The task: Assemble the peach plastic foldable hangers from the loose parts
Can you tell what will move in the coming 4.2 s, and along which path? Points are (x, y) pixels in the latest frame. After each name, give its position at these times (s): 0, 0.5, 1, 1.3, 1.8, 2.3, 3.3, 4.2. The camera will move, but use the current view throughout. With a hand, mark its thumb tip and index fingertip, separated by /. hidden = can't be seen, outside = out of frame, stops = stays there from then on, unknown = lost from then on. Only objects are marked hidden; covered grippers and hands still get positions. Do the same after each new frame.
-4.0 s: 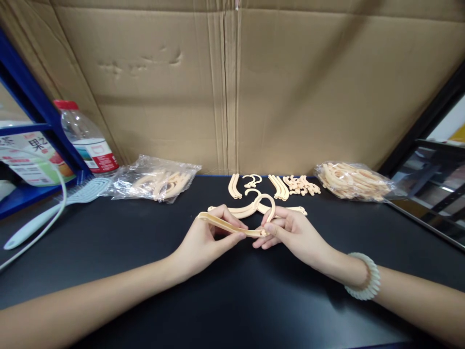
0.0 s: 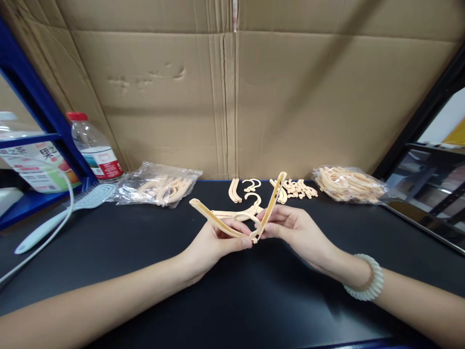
peach plastic hanger arm: (217, 223) (217, 224) (215, 222) (216, 221) (217, 221) (215, 220) (230, 219) (231, 222)
peach plastic hanger hook: (249, 216) (247, 225) (248, 222) (247, 216) (248, 216) (251, 204) (259, 194) (256, 196)
peach plastic hanger arm: (270, 207) (268, 207) (272, 207) (274, 207) (272, 210) (270, 209) (281, 219) (280, 220)
left hand: (256, 243)/(252, 239) (256, 246)/(253, 242) (254, 244)/(251, 240) (253, 244)/(249, 239) (253, 244)/(250, 240) (253, 236)/(247, 233) (224, 218)/(220, 215) (221, 220)/(220, 218)
right hand: (260, 228)/(257, 219) (260, 229)/(256, 222) (260, 227)/(258, 223) (261, 229)/(257, 222) (260, 233)/(257, 227) (257, 236)/(260, 230) (292, 218)/(294, 216) (287, 218)/(290, 217)

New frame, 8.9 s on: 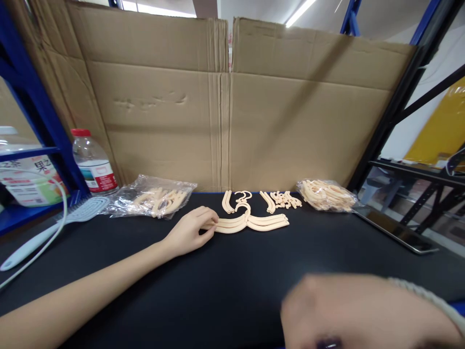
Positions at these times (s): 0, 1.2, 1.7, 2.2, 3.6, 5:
peach plastic hanger arm: (224, 202) (224, 202) (224, 202) (224, 202) (222, 200) (229, 223)
peach plastic hanger hook: (243, 196) (243, 196) (243, 196) (243, 196) (242, 194) (259, 201)
left hand: (214, 226)/(218, 225) (216, 227)/(221, 229) (215, 227)/(220, 228) (214, 223)/(219, 223) (225, 196)/(223, 192) (234, 225)/(228, 222)
right hand: (297, 340)/(295, 339) (268, 228)/(265, 222) (268, 228)/(264, 221) (269, 221)/(265, 220) (243, 196)/(245, 194) (259, 222)/(263, 214)

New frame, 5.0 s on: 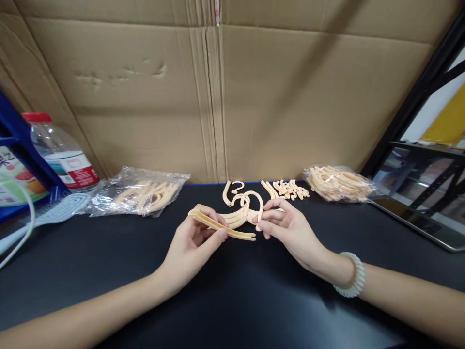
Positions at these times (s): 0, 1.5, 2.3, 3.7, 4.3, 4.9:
peach plastic hanger arm: (219, 228) (223, 235) (224, 236) (228, 238) (228, 237) (222, 235)
peach plastic hanger hook: (258, 199) (264, 203) (269, 206) (252, 220) (253, 219) (247, 222)
left hand: (226, 229)/(218, 225) (231, 238)/(223, 240) (234, 237)/(224, 236) (236, 232)/(231, 231) (236, 233)/(230, 231) (232, 224)/(229, 226)
right hand: (258, 224)/(263, 213) (254, 223)/(260, 228) (256, 224)/(266, 228) (271, 203)/(265, 203) (275, 187)/(271, 191) (279, 180)/(275, 182)

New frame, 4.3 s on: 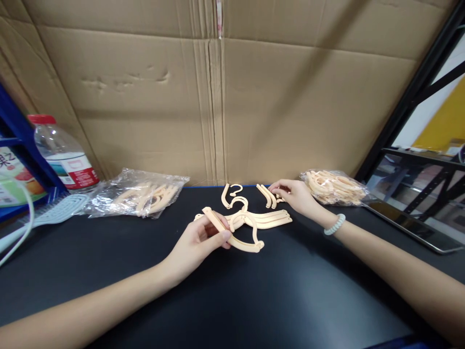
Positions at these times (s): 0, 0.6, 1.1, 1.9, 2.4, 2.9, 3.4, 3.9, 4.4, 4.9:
peach plastic hanger arm: (227, 236) (222, 234) (224, 237) (210, 228) (213, 230) (214, 229) (212, 229) (199, 210) (214, 227) (217, 235)
peach plastic hanger hook: (251, 219) (246, 222) (255, 231) (232, 220) (234, 230) (235, 230) (239, 221) (221, 190) (246, 198) (244, 207)
peach plastic hanger arm: (271, 195) (271, 190) (262, 197) (261, 208) (259, 216) (258, 223) (258, 222) (264, 216) (268, 228) (269, 233)
left hand: (235, 232)/(229, 230) (231, 224)/(228, 226) (238, 241)/(232, 237) (241, 245)/(222, 224) (244, 251)/(228, 234) (243, 253)/(227, 235) (244, 249)/(224, 239) (221, 212)/(209, 206) (207, 225)/(204, 220) (207, 234)/(205, 237)
right hand: (272, 190)/(268, 193) (276, 183)/(273, 185) (274, 198)/(270, 198) (254, 232)/(254, 227) (250, 239)/(248, 236) (247, 248)/(246, 243) (246, 249)/(250, 246) (265, 221)/(267, 214) (279, 226)/(281, 221) (278, 232)/(282, 228)

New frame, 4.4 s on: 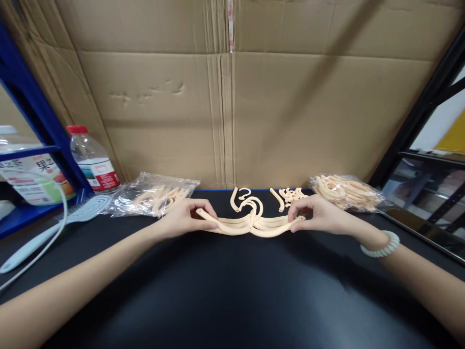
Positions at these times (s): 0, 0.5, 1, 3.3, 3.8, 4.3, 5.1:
left hand: (218, 226)/(215, 222) (218, 235)/(216, 238) (217, 234)/(216, 240) (212, 224)/(216, 233) (214, 226)/(218, 233) (213, 223)/(218, 230) (235, 197)/(233, 191)

